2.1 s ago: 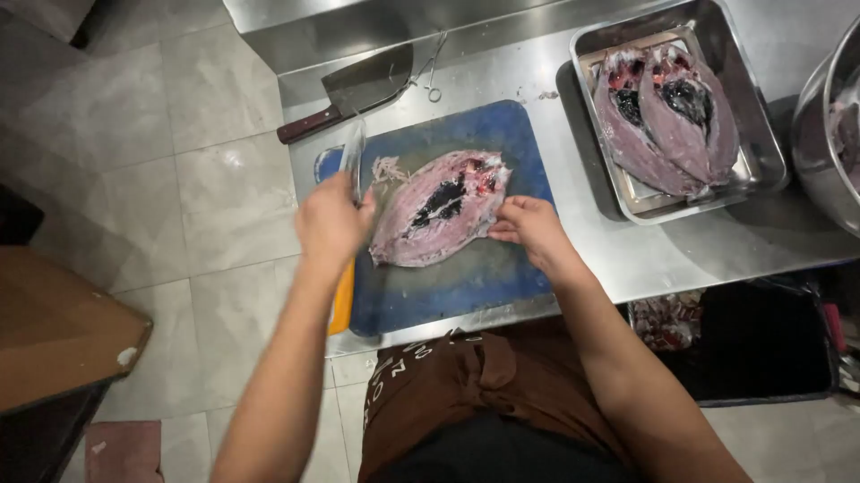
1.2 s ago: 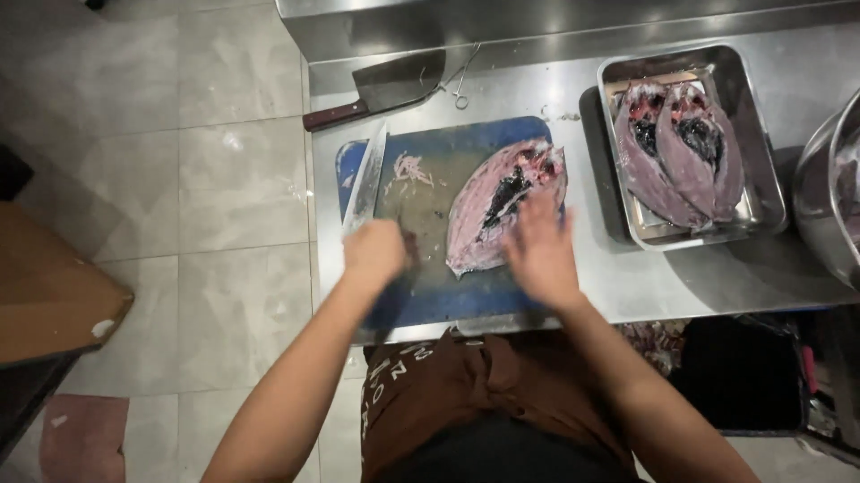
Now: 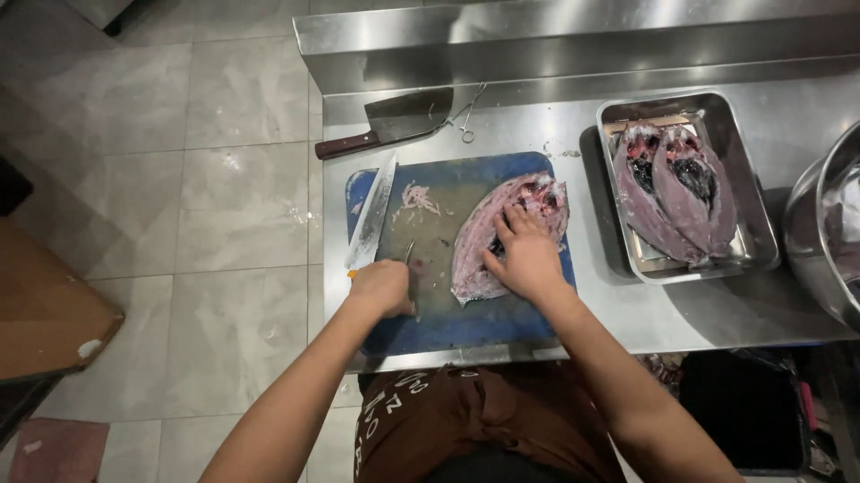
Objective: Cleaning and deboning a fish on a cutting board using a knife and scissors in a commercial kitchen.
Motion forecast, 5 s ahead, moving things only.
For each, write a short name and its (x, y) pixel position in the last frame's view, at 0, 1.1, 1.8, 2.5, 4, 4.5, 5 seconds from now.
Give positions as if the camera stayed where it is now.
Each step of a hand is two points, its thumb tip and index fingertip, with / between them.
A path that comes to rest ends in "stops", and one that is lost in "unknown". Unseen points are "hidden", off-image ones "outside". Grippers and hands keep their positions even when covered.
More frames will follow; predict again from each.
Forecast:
steel scissor-like forceps: (408, 259) (405, 265) (408, 264) (406, 285) (410, 271) (447, 300) (457, 303)
left hand: (408, 306)/(401, 290) (405, 307)/(401, 288) (405, 308)/(402, 287) (385, 268)/(371, 255) (400, 305)/(396, 290) (466, 322)/(452, 289) (450, 334)/(440, 313)
right hand: (481, 254)/(496, 220) (483, 253)/(499, 221) (480, 263)/(478, 231) (481, 306)/(477, 277) (485, 308)/(478, 279) (487, 309)/(479, 287) (498, 305)/(488, 285)

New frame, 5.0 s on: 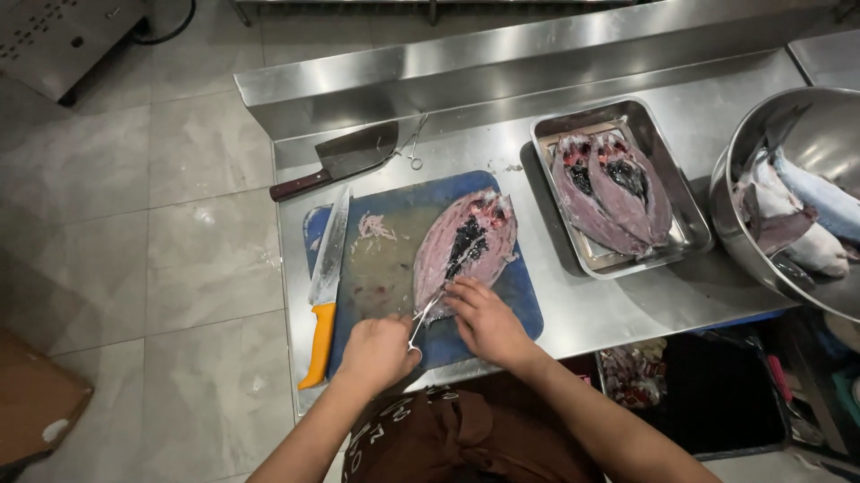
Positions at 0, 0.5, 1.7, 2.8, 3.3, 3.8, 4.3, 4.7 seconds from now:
steel scissor-like forceps: (419, 322) (423, 317) (423, 314) (398, 305) (413, 301) (400, 326) (347, 277) (355, 284)
left hand: (416, 353)/(405, 334) (415, 361)/(399, 335) (413, 343)/(408, 344) (397, 343)/(386, 321) (405, 324)/(402, 330) (424, 339)/(419, 345) (376, 295)/(364, 287) (363, 314)/(364, 319)
right hand: (458, 318)/(446, 300) (460, 317)/(445, 300) (458, 319)/(443, 301) (457, 319)/(442, 296) (455, 319)/(440, 297) (455, 317)/(439, 298) (454, 318)/(437, 299) (457, 295)/(460, 294)

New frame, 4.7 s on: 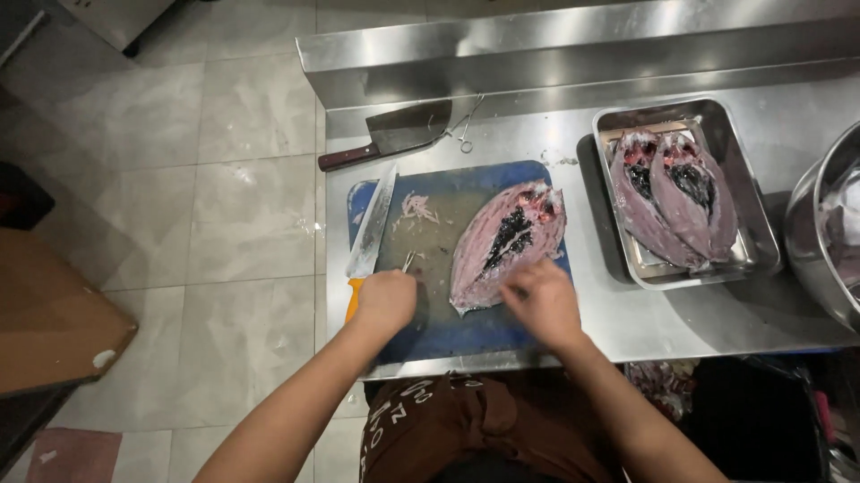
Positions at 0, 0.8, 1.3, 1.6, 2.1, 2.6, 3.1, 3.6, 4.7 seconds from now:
yellow-handled knife: (363, 258) (352, 257) (442, 231) (425, 236) (382, 235) stops
steel scissor-like forceps: (406, 267) (393, 291) stops
left hand: (400, 294)/(400, 299) (358, 287)/(346, 269) (440, 255)/(431, 249) (427, 261)/(418, 258) (378, 259)/(367, 242) (383, 266)/(370, 244) stops
right hand: (499, 289)/(503, 287) (537, 211)/(552, 188) (511, 259)/(513, 255) (509, 256)/(512, 253) (507, 265)/(510, 258) (507, 264)/(512, 261) (515, 253)/(514, 250) (483, 278)/(488, 274) (453, 228)/(456, 227)

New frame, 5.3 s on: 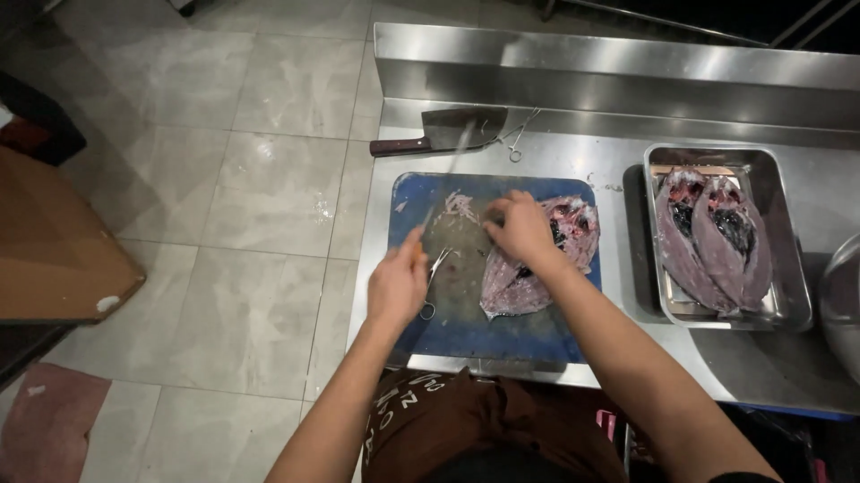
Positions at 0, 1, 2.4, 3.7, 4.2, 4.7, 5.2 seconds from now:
yellow-handled knife: (425, 225) (422, 275) (697, 386) (620, 329) (740, 414) (567, 278) (462, 263)
left hand: (423, 258)/(419, 232) (406, 296)/(406, 278) (682, 391)/(699, 380) (596, 333)/(602, 313) (722, 410)/(734, 395) (555, 295)/(542, 297) (465, 289)/(460, 289)
right hand: (488, 229)/(490, 216) (451, 224)/(459, 190) (741, 432)/(742, 474) (717, 287)/(731, 277) outside (664, 325)/(678, 300) (564, 231)/(584, 227)

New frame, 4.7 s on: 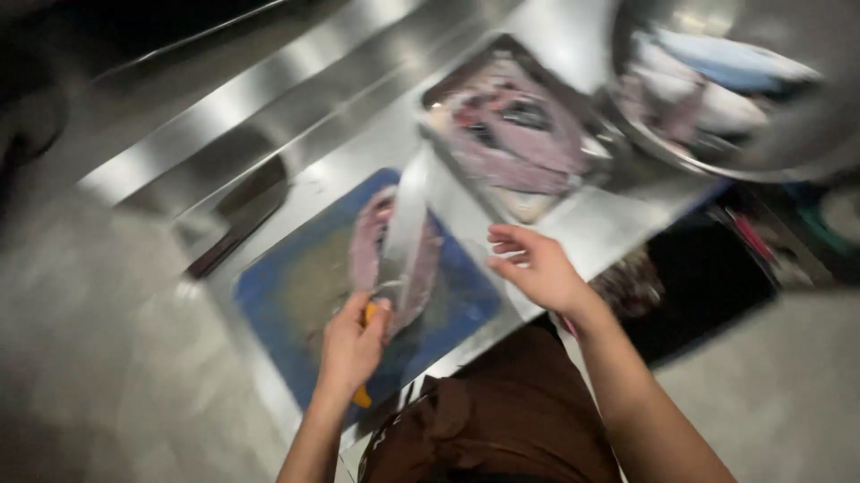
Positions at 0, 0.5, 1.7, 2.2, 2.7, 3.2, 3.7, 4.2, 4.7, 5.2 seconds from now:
butterflied fish: (394, 259) (384, 259) (370, 262) (366, 262) (365, 263) (381, 267) (370, 262) (368, 262) (363, 258) (373, 260)
yellow-handled knife: (390, 279) (303, 323) (348, 266) (351, 233) (351, 192) (335, 240) (331, 294) (354, 301) (351, 239) (326, 302)
left hand: (385, 304)/(383, 309) (318, 346)/(319, 345) (359, 306)/(346, 259) (360, 281)/(348, 231) (370, 217)/(350, 186) (340, 260)/(308, 216) (344, 345)/(330, 288) (366, 369)/(351, 304) (366, 282)/(347, 237) (333, 346)/(318, 281)
right hand: (492, 263)/(494, 231) (381, 226)/(399, 210) (370, 212)/(373, 193) (364, 211)/(373, 202) (373, 210)/(383, 203) (368, 231)/(378, 215) (371, 229)/(381, 210) (369, 226)/(376, 202) (369, 246)/(379, 227) (380, 229)/(390, 215)

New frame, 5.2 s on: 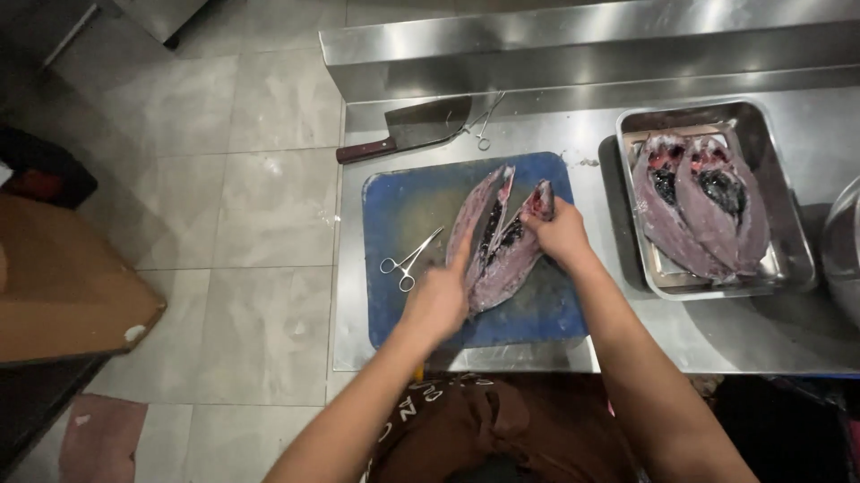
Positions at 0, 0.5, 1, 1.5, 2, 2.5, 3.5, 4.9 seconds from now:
yellow-handled knife: (468, 255) (469, 282) (486, 249) (485, 250) (458, 302) (455, 298) (458, 309) (443, 339)
left hand: (453, 295)/(469, 233) (441, 342)/(465, 284) (473, 302)/(483, 250) (469, 300)/(482, 248) (439, 342)/(440, 312) (443, 330)/(438, 307) (442, 346)/(442, 335) (428, 376)/(427, 358)
right hand: (521, 218)/(535, 211) (513, 221)/(529, 210) (500, 248)/(519, 231) (497, 251)/(515, 235) (500, 252)/(521, 228) (471, 300)/(467, 295) (483, 297)/(475, 295) (485, 304)/(475, 311)

